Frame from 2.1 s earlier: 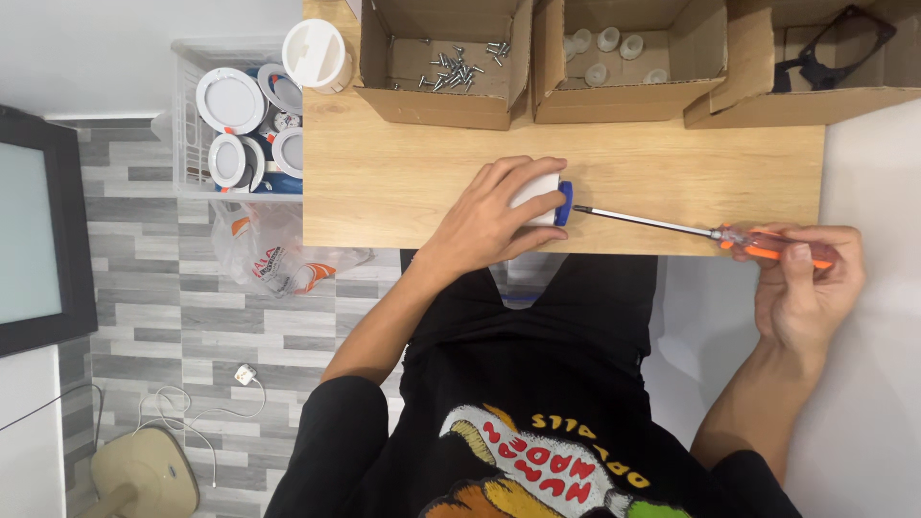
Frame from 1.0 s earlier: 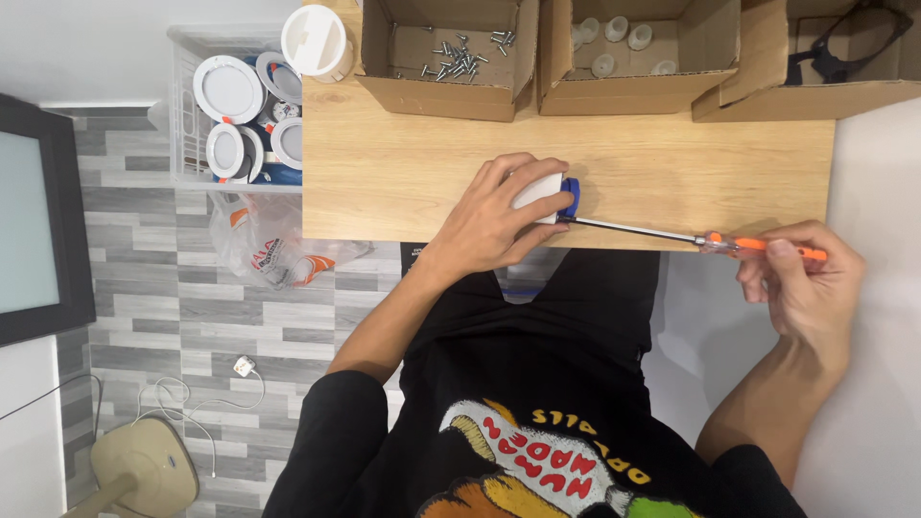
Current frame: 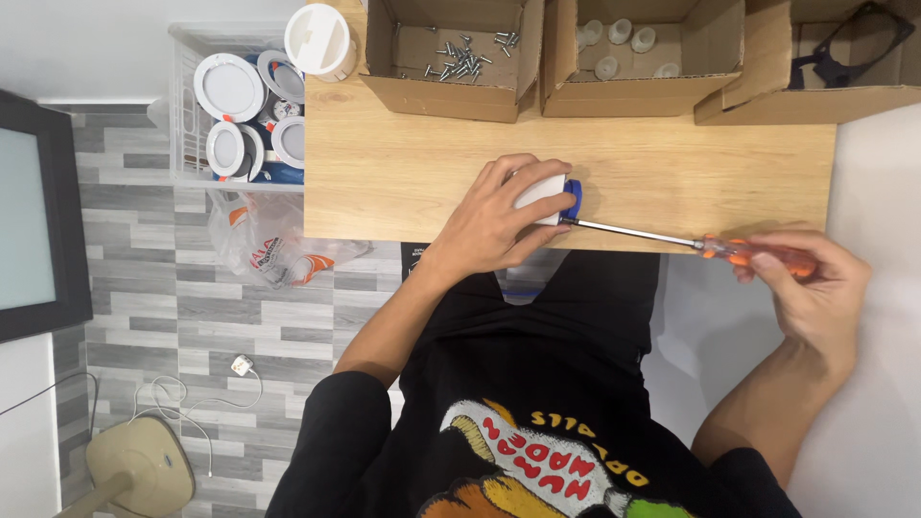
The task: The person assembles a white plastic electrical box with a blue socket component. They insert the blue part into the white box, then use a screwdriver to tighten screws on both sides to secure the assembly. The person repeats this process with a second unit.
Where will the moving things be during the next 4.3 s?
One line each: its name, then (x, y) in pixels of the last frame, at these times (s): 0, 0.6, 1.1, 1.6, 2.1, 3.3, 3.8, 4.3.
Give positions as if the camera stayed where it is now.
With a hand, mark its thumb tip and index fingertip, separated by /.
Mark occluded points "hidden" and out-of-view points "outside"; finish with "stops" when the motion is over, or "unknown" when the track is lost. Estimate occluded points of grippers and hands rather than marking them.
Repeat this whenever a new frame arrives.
orange-handled screwdriver: (705, 246) (700, 247) (707, 239) (701, 241) (707, 237) (715, 234) (711, 223) (719, 216)
left hand: (568, 224)/(568, 202) (568, 223)/(571, 202) (566, 221)/(572, 198) (569, 222)/(574, 197) (565, 220)/(574, 199) (555, 226)/(562, 226) stops
right hand: (754, 253)/(756, 240) (760, 244)/(743, 247) (743, 262)/(779, 243) (755, 246)/(751, 236) (754, 270)/(773, 225) (763, 252)/(771, 239) (758, 232)/(755, 215) (763, 240)/(798, 222)

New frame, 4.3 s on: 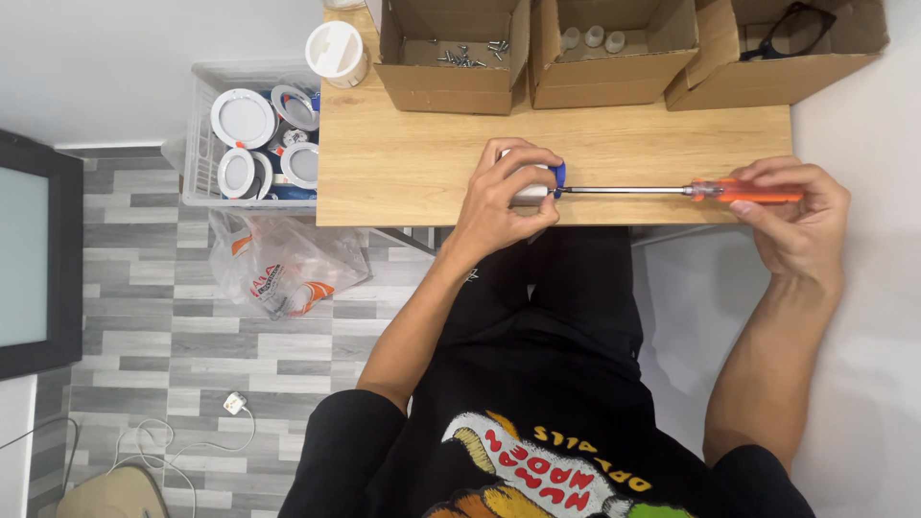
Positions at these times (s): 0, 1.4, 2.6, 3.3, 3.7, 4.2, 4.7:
orange-handled screwdriver: (692, 190) (731, 167) (700, 191) (688, 215) (685, 221) (678, 226) (680, 217)
small silver screw: (553, 190) (534, 124) hidden hidden hidden hidden hidden
left hand: (547, 191)/(553, 189) (525, 130)/(523, 123) (539, 202)/(550, 147) (558, 201)/(558, 175) stops
right hand: (734, 208)/(761, 186) (784, 181)/(797, 173) (769, 196)/(767, 195) (757, 208)/(753, 213) (753, 214)/(749, 218) (748, 208)/(726, 242) (723, 232)/(736, 214)

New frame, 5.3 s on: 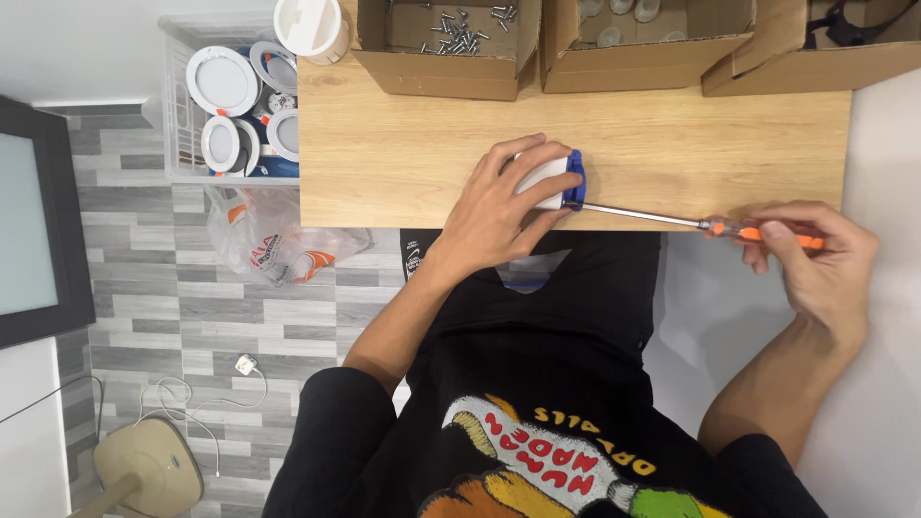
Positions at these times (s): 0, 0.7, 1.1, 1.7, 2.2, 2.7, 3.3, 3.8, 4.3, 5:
right hand: (767, 218)/(756, 218) (770, 209)/(755, 213) (759, 228)/(774, 213) (769, 207)/(743, 223) (750, 243)/(780, 242) (766, 215)/(752, 217) (755, 246)/(768, 210) (755, 244)/(781, 237) (769, 229)/(772, 217) (769, 223)/(747, 225)

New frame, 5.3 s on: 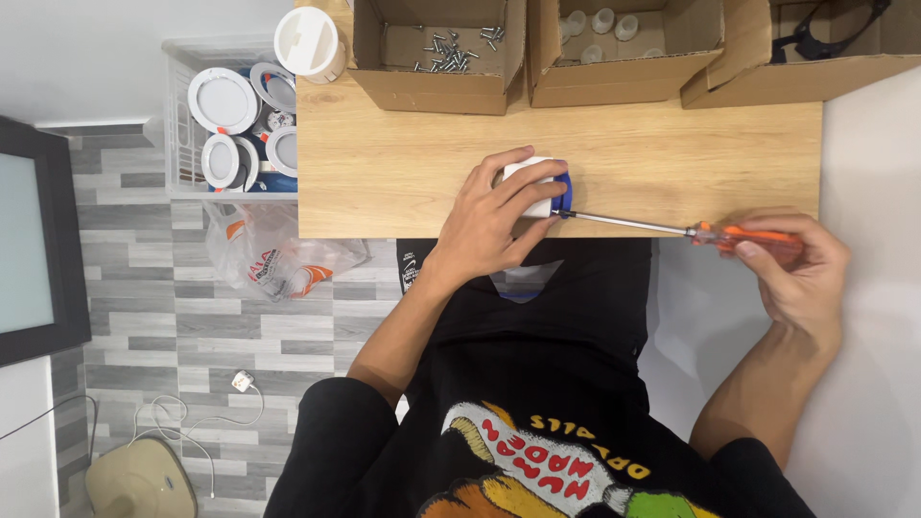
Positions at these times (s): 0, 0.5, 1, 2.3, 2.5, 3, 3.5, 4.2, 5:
orange-handled screwdriver: (695, 233) (689, 235) (701, 235) (698, 181) (687, 174) (676, 163) stops
white plastic electrical box: (528, 187) (528, 186) (528, 186) (525, 193) (525, 193) (531, 191) (530, 183) (494, 153) (498, 145)
small silver screw: (555, 213) (555, 214) (558, 212) (471, 30) hidden hidden hidden hidden hidden
left hand: (555, 213)/(560, 191) (554, 213)/(559, 191) (558, 213)/(561, 191) (454, 35)/(463, 33) (461, 37)/(466, 32) (549, 176)/(549, 155) (537, 168)/(549, 148) (554, 160)/(560, 149) (569, 161)/(575, 157)
right hand: (737, 244)/(746, 230) (751, 241)/(728, 228) (740, 260)/(761, 254) (727, 211)/(748, 200) (719, 201)/(735, 188) (670, 197)/(688, 176) (548, 220)/(559, 151) (553, 218)/(568, 152) (557, 217)/(579, 150)

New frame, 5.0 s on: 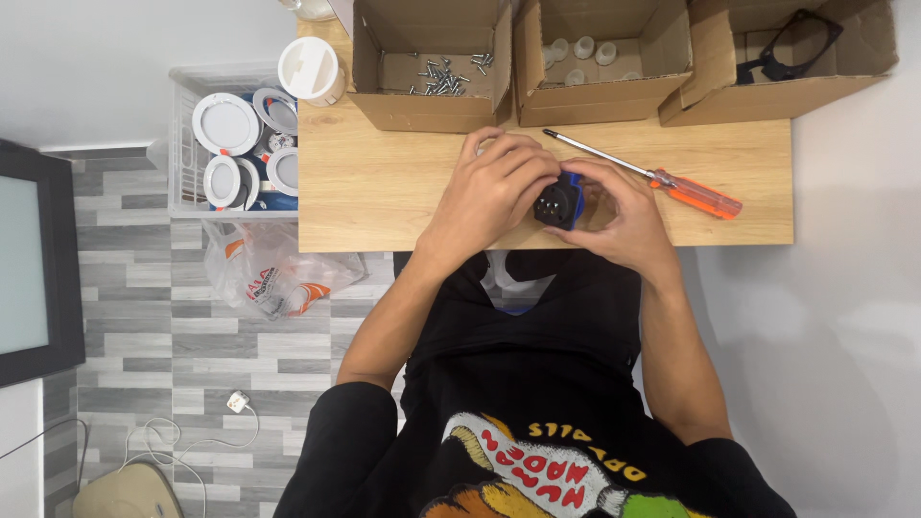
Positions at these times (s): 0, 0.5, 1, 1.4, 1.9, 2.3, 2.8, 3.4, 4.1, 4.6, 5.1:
orange-handled screwdriver: (653, 176) (653, 176) (653, 176) (653, 176) (653, 176) (653, 176) (653, 176) (653, 176) (658, 187) (647, 272) (614, 289)
blue and black socket: (558, 200) (561, 202) (569, 201) (574, 191) (576, 206) (587, 216) (583, 215) (563, 192) (555, 195) (557, 195) (560, 186)
black square gasket: (555, 200) (557, 202) (559, 203) (555, 191) (777, 56) (770, 62) stops
left hand: (552, 176)/(558, 173) (553, 179)/(563, 174) (551, 183)/(564, 180) (555, 177)/(570, 169) (772, 50)/(786, 64) (715, 147)/(715, 121) (615, 252)/(588, 171) (590, 206)/(565, 163) (578, 222)/(567, 173) (580, 225)/(560, 172) (569, 217)/(577, 154)
right hand: (544, 228)/(561, 166) (547, 231)/(567, 168) (548, 233)/(573, 166) (549, 223)/(577, 159) (552, 219)/(581, 176) (549, 225)/(577, 164) (562, 244)/(594, 178) (758, 120)/(801, 85) (658, 200)/(664, 180) (646, 298)/(655, 254) (620, 310)/(619, 275)

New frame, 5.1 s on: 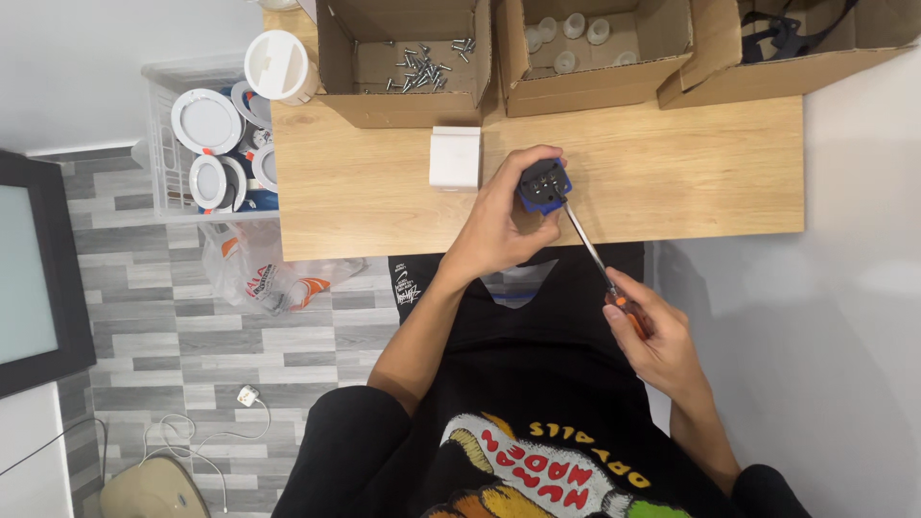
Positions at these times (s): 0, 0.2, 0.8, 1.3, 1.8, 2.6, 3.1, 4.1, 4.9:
orange-handled screwdriver: (609, 285) (610, 279) (610, 287) (600, 279) (597, 294) (588, 285) (589, 281) (618, 280) (624, 192)
left hand: (555, 217)/(560, 150) (554, 216)/(561, 149) (556, 208)/(564, 152) (553, 206)/(560, 153) (551, 207)/(560, 157) (546, 209)/(560, 159) (543, 210)/(560, 156) (548, 210)/(548, 164) (520, 188)/(521, 158)
right hand: (614, 309)/(613, 272) (612, 304)/(612, 267) (614, 309)/(608, 268) (597, 302)/(598, 269) (607, 314)/(596, 274) (593, 312)/(590, 274) (585, 308)/(588, 273) (613, 302)/(618, 272) (624, 204)/(626, 188)

